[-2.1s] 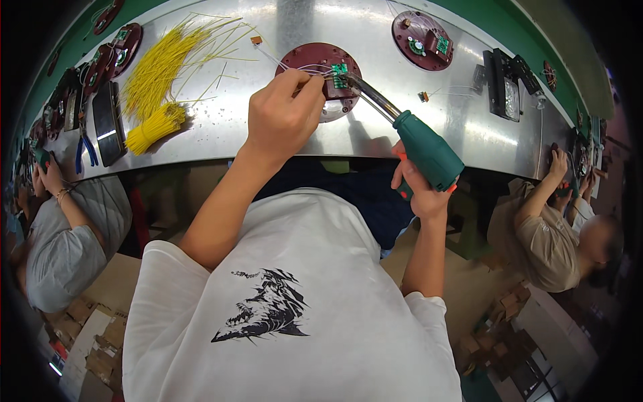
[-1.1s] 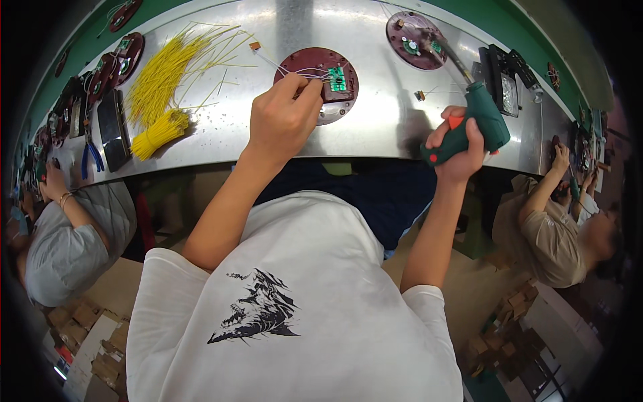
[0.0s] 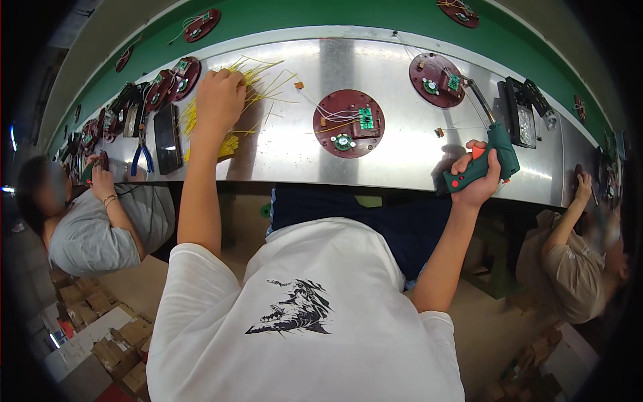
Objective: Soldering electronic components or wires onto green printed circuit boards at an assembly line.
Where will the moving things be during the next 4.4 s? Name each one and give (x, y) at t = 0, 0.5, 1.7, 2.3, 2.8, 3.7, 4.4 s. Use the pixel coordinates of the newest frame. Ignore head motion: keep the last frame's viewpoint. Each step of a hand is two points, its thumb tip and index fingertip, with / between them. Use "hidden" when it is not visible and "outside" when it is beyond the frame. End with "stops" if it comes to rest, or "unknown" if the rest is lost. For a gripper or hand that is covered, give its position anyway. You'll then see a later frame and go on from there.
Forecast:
green soldering gun: (498, 153) (497, 151) (436, 183) (437, 178) (504, 145) stops
maroon disc with circuit board: (349, 124) (349, 124) (349, 124) (349, 124) (349, 124) (349, 124) (362, 116)
short yellow wire: hidden (273, 63) (355, 124) (354, 122) (357, 121) (339, 123) hidden
left hand: (239, 86)/(239, 81) (261, 71)/(265, 66) (345, 132)/(347, 126) (345, 130)/(345, 129) (349, 133)/(350, 128) (338, 129)/(335, 122) (346, 127)/(344, 89)
right hand: (494, 153)/(476, 146) (492, 153)/(474, 145) (420, 198)/(419, 173) (420, 195)/(419, 171) (499, 148)/(482, 139) stops

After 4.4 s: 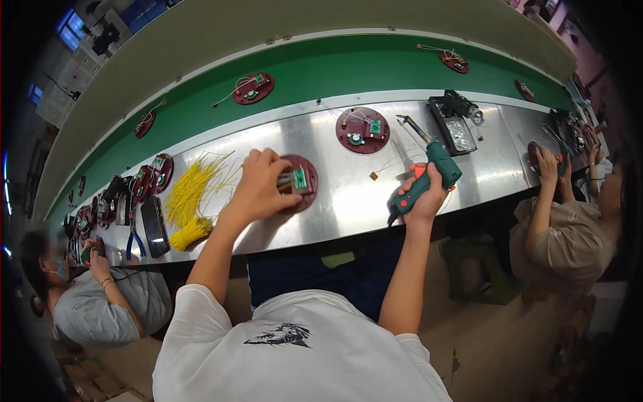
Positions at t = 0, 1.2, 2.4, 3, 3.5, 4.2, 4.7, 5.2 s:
maroon disc with circuit board: (293, 183) (396, 79) stops
maroon disc with circuit board: (253, 88) (273, 81) (286, 86) (293, 88) (299, 89) (300, 89) (303, 99) (307, 188)
left hand: (295, 196)/(286, 163) (277, 87)/(262, 71) (291, 92)/(276, 85) (298, 95)/(284, 85) (303, 94)/(291, 84) (301, 95)/(294, 88) (295, 103)/(289, 102) (293, 201)/(289, 187)
right hand: (433, 164)/(419, 166) (432, 164)/(420, 165) (433, 170)/(421, 171) (431, 172)/(417, 170) (440, 174)/(423, 172) stops

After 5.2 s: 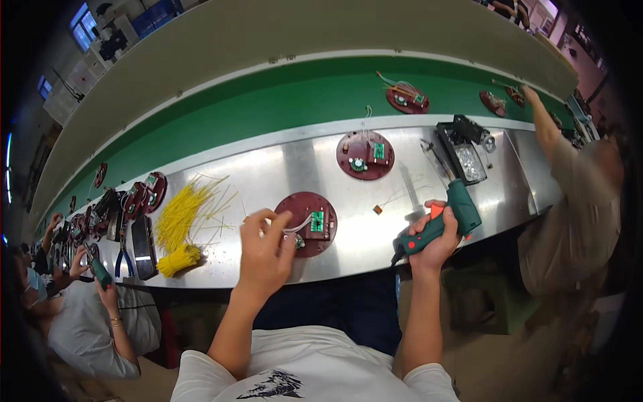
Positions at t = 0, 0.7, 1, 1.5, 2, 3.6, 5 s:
green soldering gun: (460, 206) (447, 204) (443, 203) (413, 252) (406, 267) (447, 204) (430, 230)
short yellow wire: hidden hidden hidden hidden (308, 223) (314, 221) (292, 231)
left hand: (289, 236)/(286, 220) (275, 235)/(275, 236) (286, 233)/(289, 213) (301, 227)/(309, 208) (302, 228)/(302, 222) (306, 230)/(306, 223) (257, 210)/(257, 201)
right hand: (450, 209)/(433, 205) (437, 212)/(424, 206) (434, 212)/(419, 205) (398, 268)/(390, 250) (392, 285)/(386, 264) (443, 213)/(423, 210) (420, 240)/(407, 223)

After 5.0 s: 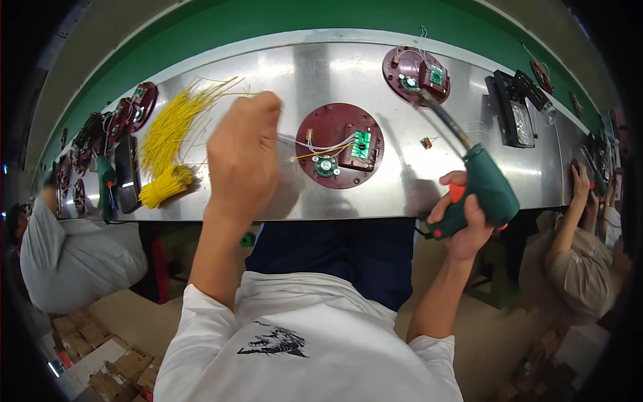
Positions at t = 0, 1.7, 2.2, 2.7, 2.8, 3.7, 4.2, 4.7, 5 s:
green soldering gun: (486, 185) (453, 221) (455, 217) (483, 210) (495, 197) (517, 170) (517, 178) (520, 177) (517, 172)
maroon disc with circuit board: (340, 146) (340, 146) (340, 146) (340, 146) (340, 146) (378, 153) outside stops
maroon disc with circuit board: (416, 76) (416, 76) (416, 76) (416, 76) (416, 76) (416, 76) (416, 76) (338, 126) (317, 132)
left hand: (274, 119)/(275, 106) (333, 153)/(341, 142) (334, 153)/(342, 142) (332, 154)/(340, 143) (332, 154)/(340, 143) (348, 164)/(358, 125) (404, 63)/(404, 29) (347, 140)/(345, 94) (207, 108)/(200, 96)
right hand: (474, 194)/(459, 168) (432, 244)/(432, 207) (433, 241)/(432, 206) (463, 228)/(454, 198) (481, 210)/(466, 184) (510, 173)/(491, 157) (513, 177)/(494, 159) (513, 177)/(493, 160) (512, 171)/(492, 154)

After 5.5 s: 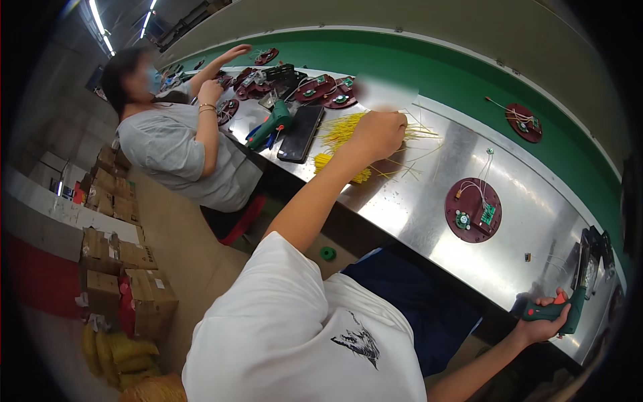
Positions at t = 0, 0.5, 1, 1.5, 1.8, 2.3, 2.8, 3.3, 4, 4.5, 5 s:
left hand: (402, 127)/(400, 127) (406, 127)/(407, 126) (406, 131)/(405, 131) (316, 106)/(308, 103) (259, 129)/(258, 115) (267, 134)/(266, 117) (265, 139)/(263, 121) (263, 140)/(263, 121) (252, 134)/(255, 115) (316, 142)/(306, 134) (328, 148)/(314, 143)

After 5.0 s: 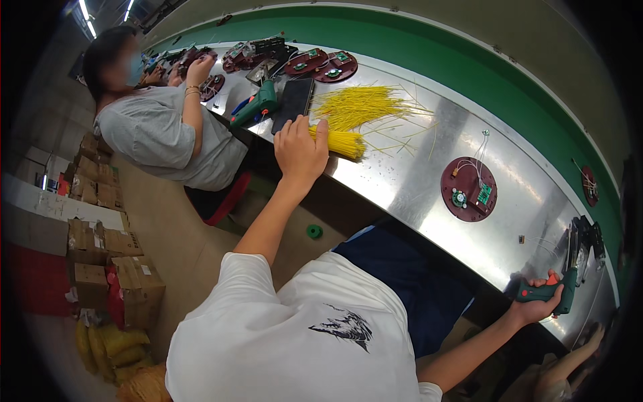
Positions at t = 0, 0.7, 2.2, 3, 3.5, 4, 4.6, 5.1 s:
green soldering gun: (565, 290) (560, 287) (561, 290) (530, 276) (517, 276) (518, 273) (522, 271) (522, 269)
short yellow wire: hidden hidden (422, 113) (476, 186) (472, 187) (474, 187) (474, 187) hidden
left hand: (323, 124)/(307, 118) (330, 116)/(317, 105) (403, 115)/(408, 112) (463, 187)/(471, 182) stops
right hand: (562, 286)/(556, 270) (557, 284)/(550, 269) (557, 288)/(550, 271) (516, 281)/(520, 257) (498, 282)/(506, 258) (499, 281)/(508, 255) (505, 279)/(511, 255) (505, 276)/(509, 255)

